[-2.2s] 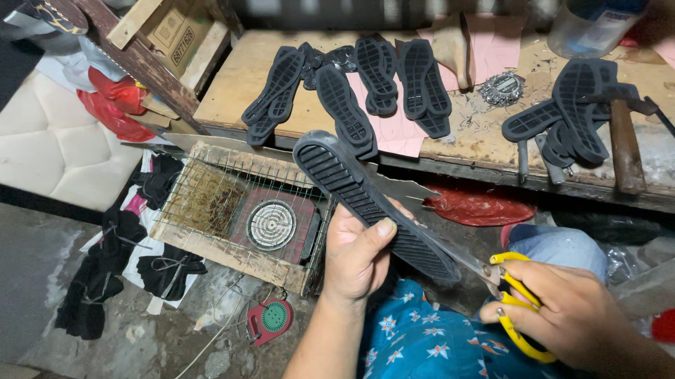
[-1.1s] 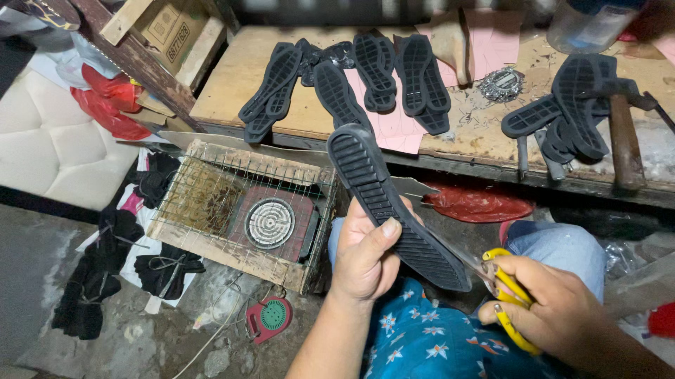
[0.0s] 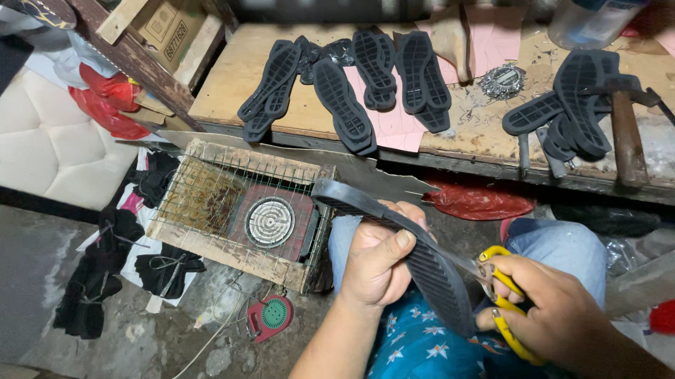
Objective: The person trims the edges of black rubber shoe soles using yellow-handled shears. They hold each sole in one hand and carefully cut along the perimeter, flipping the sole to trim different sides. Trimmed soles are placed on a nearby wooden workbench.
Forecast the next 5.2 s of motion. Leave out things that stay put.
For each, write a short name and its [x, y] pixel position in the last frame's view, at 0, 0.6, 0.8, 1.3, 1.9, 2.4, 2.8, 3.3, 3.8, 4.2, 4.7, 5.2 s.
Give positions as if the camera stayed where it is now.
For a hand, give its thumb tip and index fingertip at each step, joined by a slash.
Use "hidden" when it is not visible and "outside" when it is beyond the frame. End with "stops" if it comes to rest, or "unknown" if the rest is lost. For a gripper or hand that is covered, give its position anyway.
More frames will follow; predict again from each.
black rubber shoe sole: [413, 238] [419, 235] [421, 238] [431, 249] [441, 255] [446, 263] [445, 262] [454, 263] [455, 260] [457, 257] stops
yellow-handled shears: [486, 274] [495, 296] [495, 297] [489, 296] [492, 300] [493, 298] [482, 295] [486, 290] [483, 284] [484, 280] [483, 272] [486, 274]
left hand: [406, 240]/[402, 223] [423, 231]/[418, 207] [426, 232]/[421, 207] [433, 241]/[429, 217] [422, 232]/[434, 215] [433, 240]/[443, 229] [421, 226]/[428, 203] [438, 237]/[439, 216] [438, 235]/[398, 171] [444, 234]/[411, 172] [441, 237]/[412, 177] [445, 244]/[417, 177]
right hand: [493, 323]/[493, 273] [493, 325]/[486, 306] [494, 325]/[484, 303] [490, 321]/[465, 296] [492, 328]/[466, 301] [489, 313]/[474, 302] [480, 325]/[468, 298] [479, 311]/[468, 292] [477, 311]/[468, 286] [474, 300]/[467, 282] [478, 308]/[477, 280] [475, 305]/[476, 264]

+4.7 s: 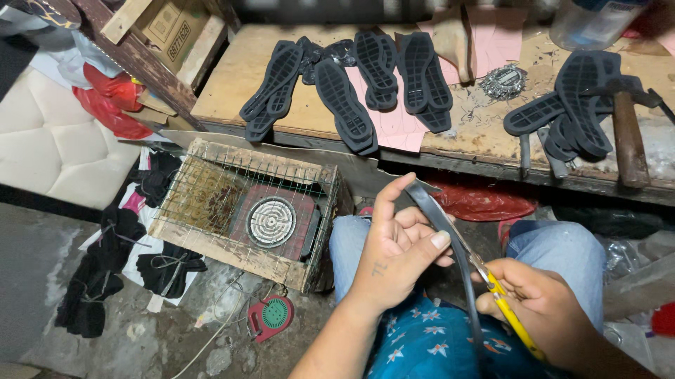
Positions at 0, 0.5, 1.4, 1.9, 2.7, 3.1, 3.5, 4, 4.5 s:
black rubber shoe sole: [460, 253] [462, 253] [464, 234] [436, 261] [419, 278] [412, 285] [397, 287] [390, 292] [385, 287]
yellow-handled shears: [484, 273] [487, 274] [499, 279] [508, 236] [506, 235] [505, 233] [509, 241] [508, 245] [514, 243]
left hand: [442, 236]/[413, 176] [445, 243]/[418, 177] [462, 252]/[430, 197] [392, 225]/[406, 169] [392, 231]/[429, 194] [393, 225]/[438, 205] [384, 222]/[441, 222] [386, 224]/[431, 217] [401, 224]/[446, 229]
right hand: [479, 308]/[478, 281] [476, 305]/[477, 264] [490, 311]/[488, 274] [498, 271]/[517, 231] [500, 275]/[526, 231] [500, 275]/[525, 228] [502, 286]/[529, 241] [504, 286]/[531, 241] [518, 286]/[531, 228]

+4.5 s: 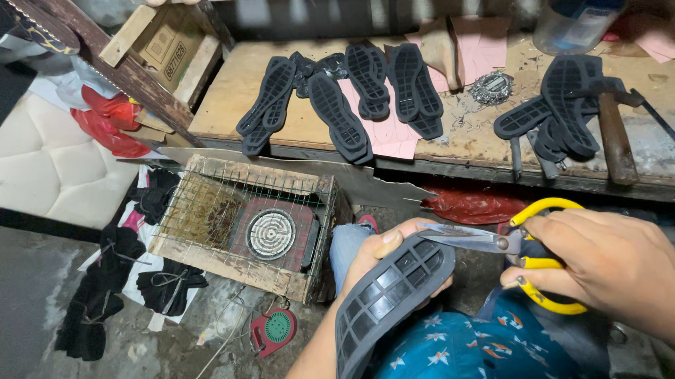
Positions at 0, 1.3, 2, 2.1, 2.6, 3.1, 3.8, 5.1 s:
black rubber shoe sole: [385, 293] [406, 283] [441, 260] [443, 262] [448, 265] [440, 273] [434, 280] [413, 299]
yellow-handled shears: [510, 244] [528, 223] [492, 255] [493, 255] [494, 253] [497, 247] [497, 247] [504, 249]
left hand: [397, 230]/[443, 233] [388, 226]/[412, 200] [392, 254]/[406, 207] [391, 257]/[406, 209] [400, 259]/[416, 209] [397, 253]/[421, 206] [398, 252]/[427, 214] [395, 245]/[434, 232]
right hand: [517, 286]/[526, 228] [516, 264]/[534, 210] [489, 298]/[507, 249] [491, 298]/[511, 250] [491, 299]/[509, 247] [498, 286]/[516, 243] [498, 291]/[516, 243] [511, 290]/[521, 239]

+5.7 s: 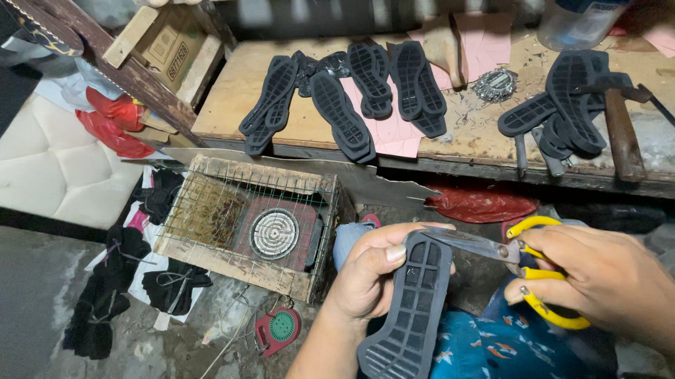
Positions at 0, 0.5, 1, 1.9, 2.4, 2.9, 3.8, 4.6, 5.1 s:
black rubber shoe sole: [415, 302] [425, 234] [424, 233] [431, 238] [405, 276] [379, 289] [385, 276] [441, 245] [438, 244]
yellow-handled shears: [510, 253] [520, 250] [502, 265] [504, 272] [507, 239] [502, 239] [506, 244] [497, 242] [494, 243]
left hand: [397, 248]/[443, 234] [439, 261]/[409, 205] [428, 248]/[406, 218] [448, 258]/[413, 216] [370, 200]/[401, 178] [371, 207]/[424, 203] [363, 197]/[400, 179] [423, 244]/[432, 209] [426, 243]/[434, 216]
right hand: [521, 297]/[523, 244] [516, 295]/[516, 232] [500, 308]/[517, 267] [502, 312]/[499, 261] [507, 278]/[521, 234] [501, 285]/[520, 234] [511, 274]/[503, 242] [493, 279]/[508, 224] [488, 285]/[507, 236]

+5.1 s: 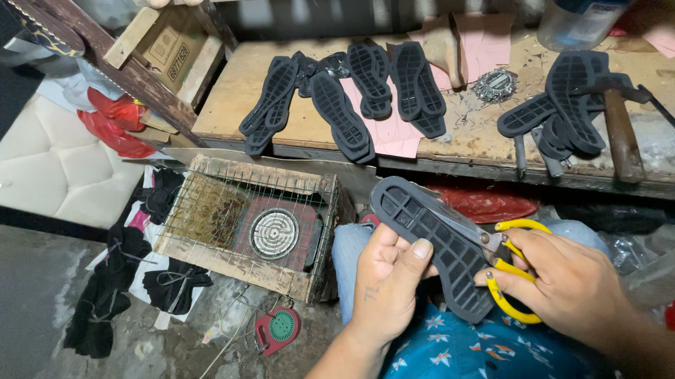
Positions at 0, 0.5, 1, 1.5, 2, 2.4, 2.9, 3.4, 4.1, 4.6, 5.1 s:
black rubber shoe sole: [436, 244] [437, 256] [436, 255] [439, 254] [441, 258] [432, 249] [390, 231] [370, 219] [376, 218] [390, 225] [392, 225]
yellow-handled shears: [493, 243] [487, 251] [490, 250] [491, 248] [488, 249] [506, 233] [487, 250] [482, 241] [486, 245] [480, 242] [485, 240]
left hand: [424, 243]/[432, 217] [379, 221]/[401, 189] [386, 225]/[419, 208] [391, 222]/[424, 208] [399, 227]/[429, 215] [377, 217]/[407, 203] [399, 231]/[365, 179] [387, 222]/[345, 174] [390, 221]/[360, 171] [408, 233]/[381, 181] [412, 236]/[389, 183]
right hand: [486, 286]/[506, 236] [487, 292]/[504, 247] [497, 294]/[512, 247] [495, 288]/[506, 241] [490, 297]/[504, 251] [512, 265]/[516, 235] [477, 285]/[471, 249] [479, 284]/[497, 239] [487, 290]/[500, 244] [480, 282]/[496, 240] [495, 280]/[493, 231]

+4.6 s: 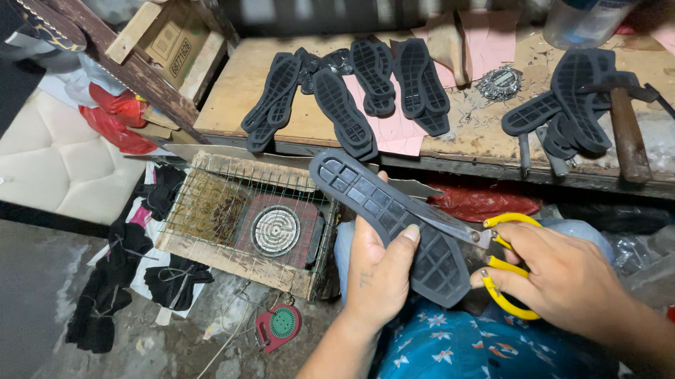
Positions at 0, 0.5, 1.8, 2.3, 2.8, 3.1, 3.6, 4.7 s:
black rubber shoe sole: [393, 223] [395, 223] [412, 230] [413, 229] [415, 231] [419, 235] [405, 231] [365, 225]
left hand: [411, 232]/[385, 179] [415, 235]/[392, 181] [436, 249]/[410, 190] [442, 250]/[418, 193] [444, 254]/[425, 198] [451, 259]/[430, 205] [430, 242]/[400, 190] [401, 234]/[373, 186]
right hand: [483, 281]/[499, 239] [497, 280]/[496, 230] [479, 290]/[494, 245] [484, 276]/[495, 229] [487, 278]/[493, 228] [484, 281]/[499, 233] [498, 270]/[493, 245] [484, 282]/[506, 240]

